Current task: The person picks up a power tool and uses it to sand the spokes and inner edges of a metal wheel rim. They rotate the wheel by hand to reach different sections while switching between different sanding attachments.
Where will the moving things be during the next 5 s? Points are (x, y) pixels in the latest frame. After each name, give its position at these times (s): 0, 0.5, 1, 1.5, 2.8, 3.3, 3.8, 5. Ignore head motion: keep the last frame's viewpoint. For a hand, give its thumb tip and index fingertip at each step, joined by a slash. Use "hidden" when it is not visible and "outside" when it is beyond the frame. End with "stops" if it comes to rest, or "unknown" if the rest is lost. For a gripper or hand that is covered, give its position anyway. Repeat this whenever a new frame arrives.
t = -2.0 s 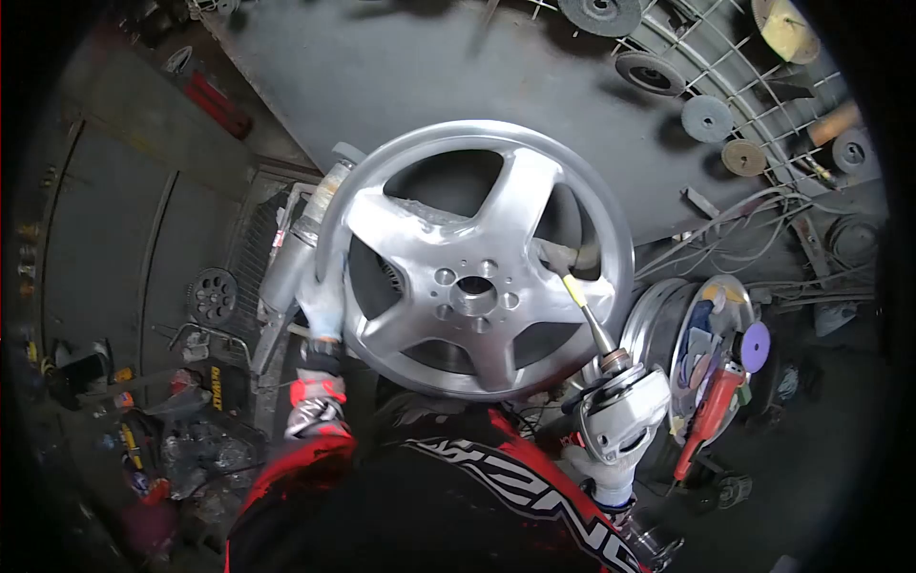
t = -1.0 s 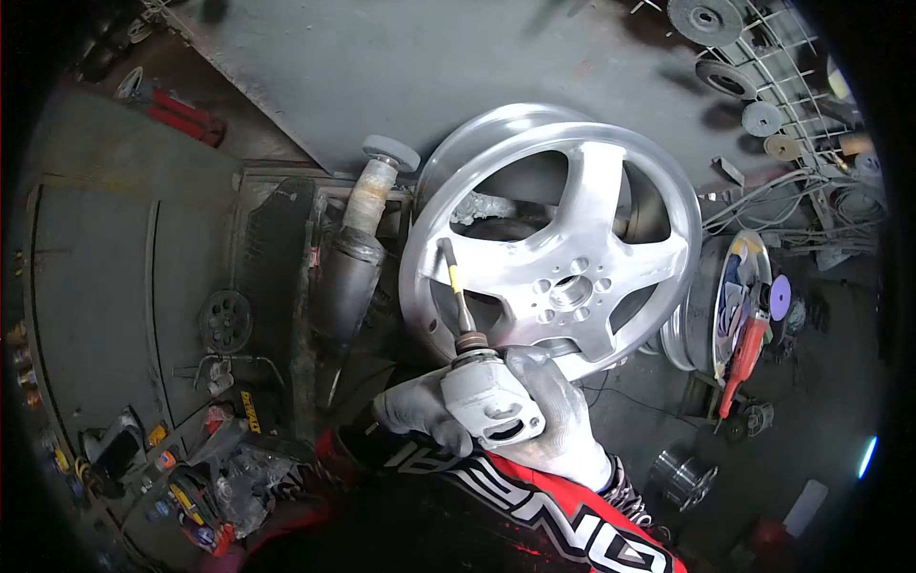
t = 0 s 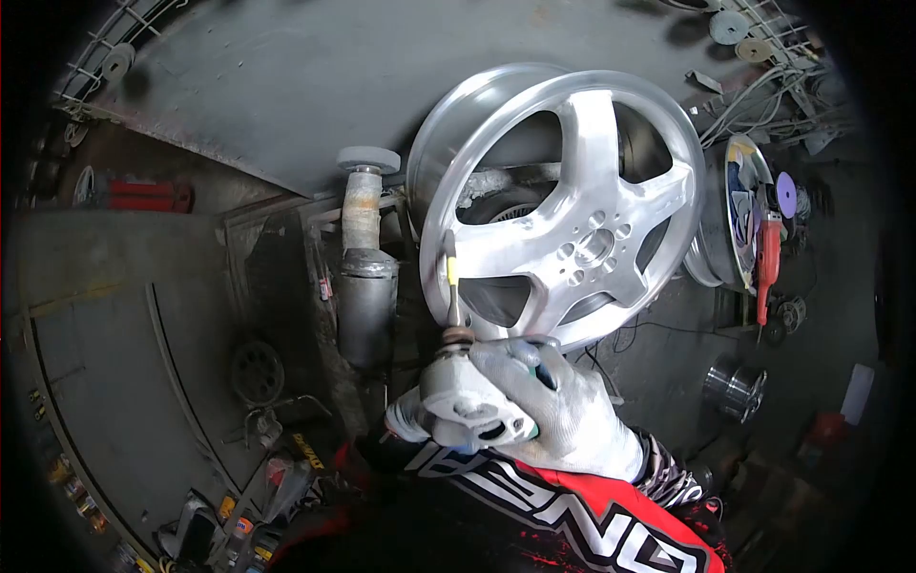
grinder with long sanding bit: (467, 387) (462, 368) (457, 361) (440, 370) (452, 367) (456, 372) (456, 384) (599, 369)
left hand: (468, 447)/(508, 412) (452, 349)/(497, 335) (449, 354)/(494, 331) (431, 354)/(474, 339) (432, 377)/(486, 324) (439, 380)/(495, 323) (440, 388)/(496, 330) (603, 433)/(622, 367)
right hand: (497, 427)/(480, 345) (492, 409)/(483, 319) (491, 404)/(485, 311) (483, 417)/(472, 323) (485, 412)/(477, 316) (483, 417)/(478, 323) (493, 422)/(479, 329) (616, 374)/(587, 337)

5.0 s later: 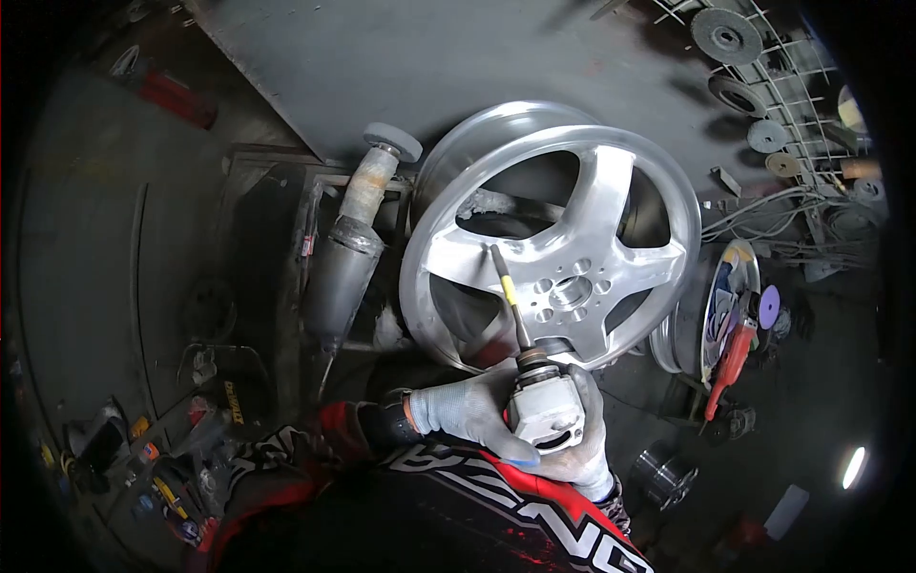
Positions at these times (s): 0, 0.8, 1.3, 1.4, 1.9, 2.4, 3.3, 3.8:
grinder with long sanding bit: (544, 400) (524, 401) (450, 391) (446, 387) (439, 377) (435, 368) (440, 380) (521, 373)
left hand: (532, 458)/(567, 404) (524, 456)/(547, 397) (429, 448)/(477, 399) (424, 443)/(474, 396) (413, 435)/(466, 393) (411, 427)/(465, 388) (419, 436)/(466, 397) (500, 422)/(537, 385)
right hand: (559, 407)/(539, 370) (508, 449)/(541, 366) (426, 440)/(473, 358) (421, 438)/(470, 354) (409, 432)/(466, 347) (411, 423)/(463, 332) (431, 429)/(470, 344) (482, 419)/(545, 346)

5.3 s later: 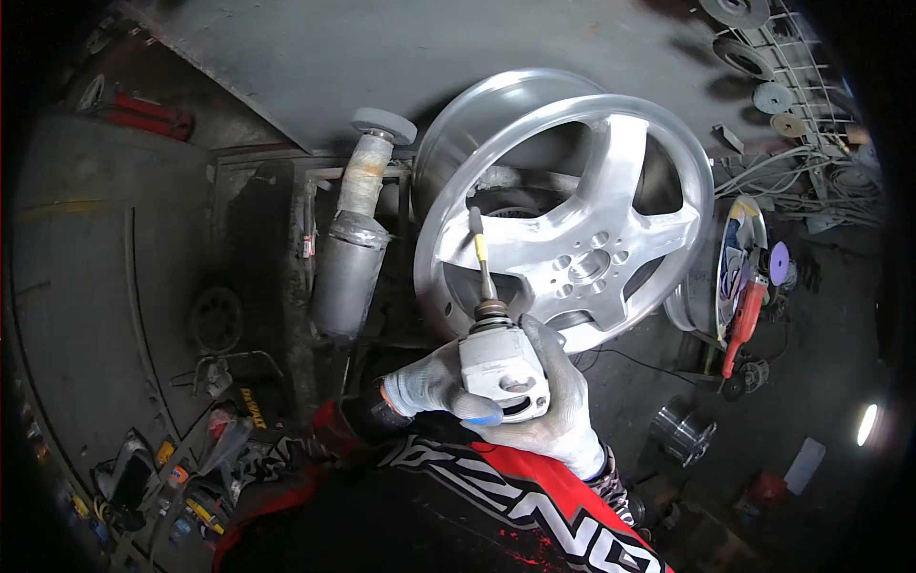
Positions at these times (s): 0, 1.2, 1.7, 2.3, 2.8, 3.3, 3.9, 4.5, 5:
grinder with long sanding bit: (499, 361) (501, 370) (517, 372) (534, 374) (484, 383) (517, 379) (483, 384) (494, 380) (511, 376)
left hand: (493, 416)/(529, 360) (493, 420)/(518, 360) (505, 419)/(536, 370) (526, 418)/(553, 380) (474, 430)/(517, 370) (502, 423)/(539, 368) (479, 426)/(520, 360) (478, 348)/(517, 349) (503, 355)/(527, 351)
right hand: (481, 414)/(527, 320) (486, 416)/(530, 332) (494, 415)/(540, 339) (505, 418)/(553, 345) (471, 417)/(504, 355) (495, 413)/(535, 356) (481, 411)/(497, 362) (503, 403)/(497, 366) (522, 402)/(521, 363)

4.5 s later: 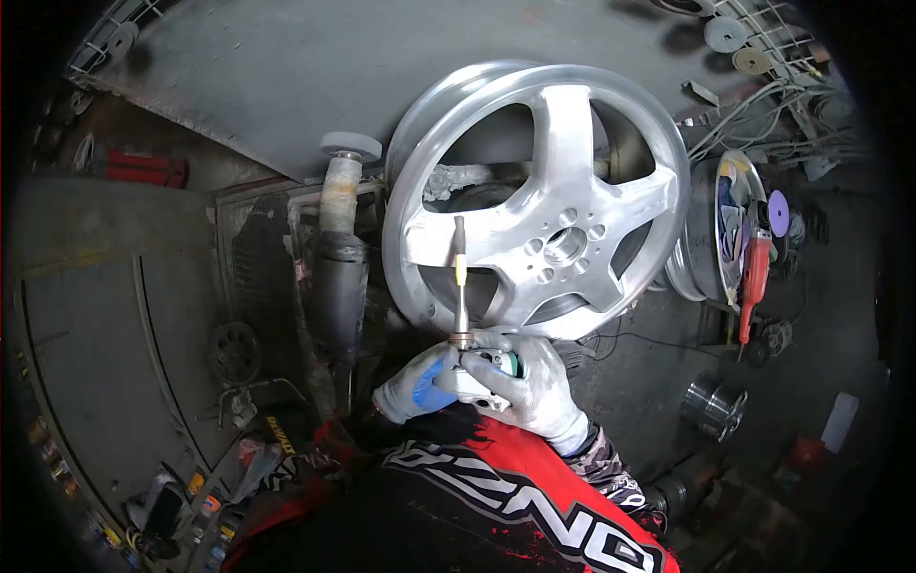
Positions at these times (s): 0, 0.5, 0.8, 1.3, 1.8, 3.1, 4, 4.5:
grinder with long sanding bit: (474, 372) (492, 367) (505, 367) (482, 371) (437, 378) (489, 365) (496, 367) (441, 373)
left hand: (451, 343)/(498, 340) (484, 347)/(511, 341) (490, 364)/(512, 339) (461, 347)/(495, 341) (412, 355)/(460, 348) (469, 343)/(514, 342) (466, 347)/(504, 346) (412, 384)/(435, 354)
right hand: (488, 395)/(470, 358) (505, 392)/(493, 352) (512, 396)/(504, 344) (491, 401)/(477, 350) (454, 403)/(426, 360) (500, 391)/(483, 354) (496, 404)/(501, 334) (448, 415)/(439, 339)

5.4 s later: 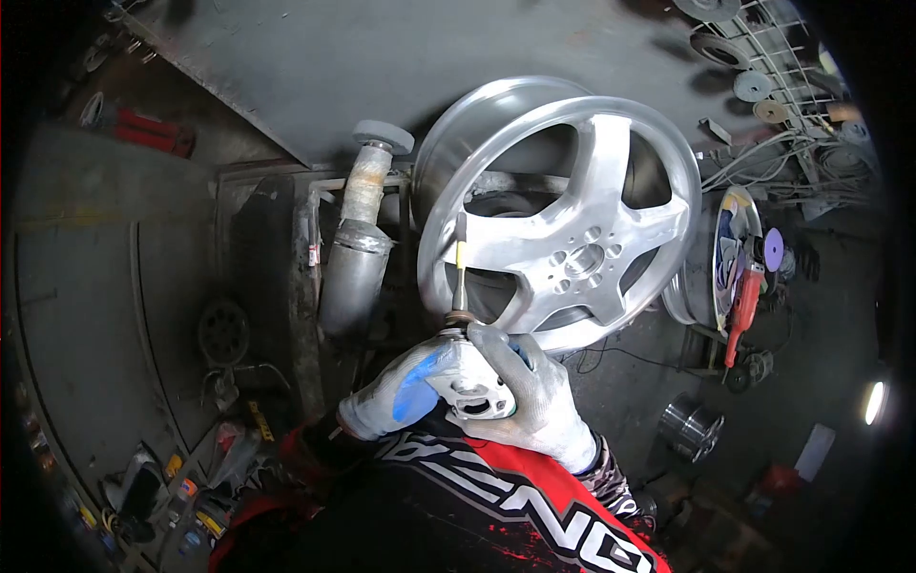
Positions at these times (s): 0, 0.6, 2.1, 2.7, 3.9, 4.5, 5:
grinder with long sanding bit: (469, 368) (500, 360) (528, 349) (543, 342) (470, 348) (497, 348) (477, 349)
left hand: (430, 360)/(461, 345) (470, 352)/(507, 334) (505, 329)/(543, 325) (514, 312)/(554, 315) (440, 316)/(487, 327) (470, 313)/(513, 324) (446, 317)/(491, 327)
right hand: (469, 412)/(477, 329) (491, 408)/(512, 318) (513, 404)/(542, 300) (521, 401)/(556, 296) (458, 397)/(480, 297) (480, 395)/(511, 297) (464, 399)/(488, 302)

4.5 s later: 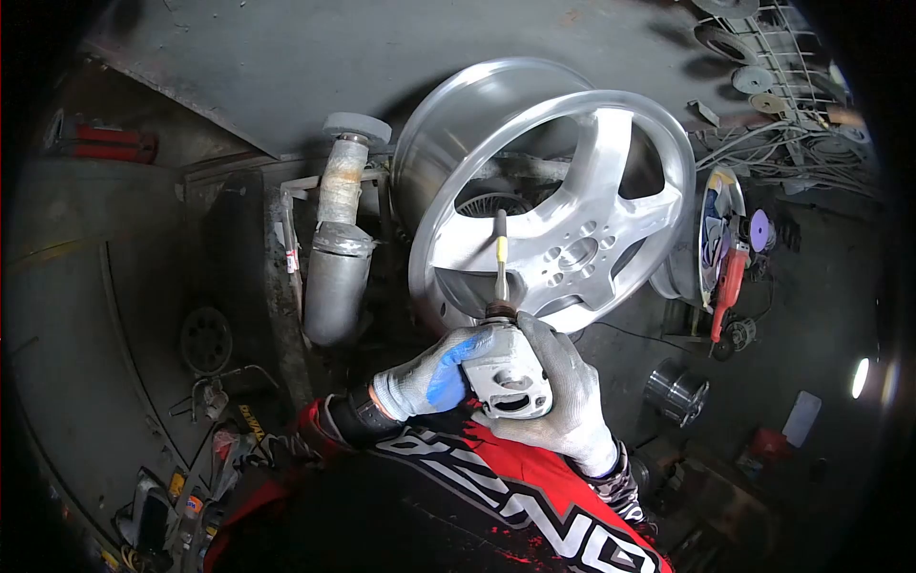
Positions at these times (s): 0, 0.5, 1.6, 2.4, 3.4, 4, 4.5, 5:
grinder with long sanding bit: (504, 364) (484, 367) (451, 375) (445, 384) (425, 390) (429, 393) (439, 393) (465, 389)
left hand: (473, 329)/(515, 333) (449, 336)/(493, 338) (417, 331)/(466, 341) (411, 349)/(459, 356) (399, 356)/(438, 365) (423, 384)/(440, 373) (428, 387)/(444, 374) (449, 378)/(475, 370)
right hand: (490, 412)/(518, 314) (475, 417)/(495, 322) (448, 426)/(463, 325) (445, 435)/(455, 339) (433, 439)/(439, 349) (437, 442)/(443, 359) (443, 440)/(448, 360) (469, 434)/(478, 355)

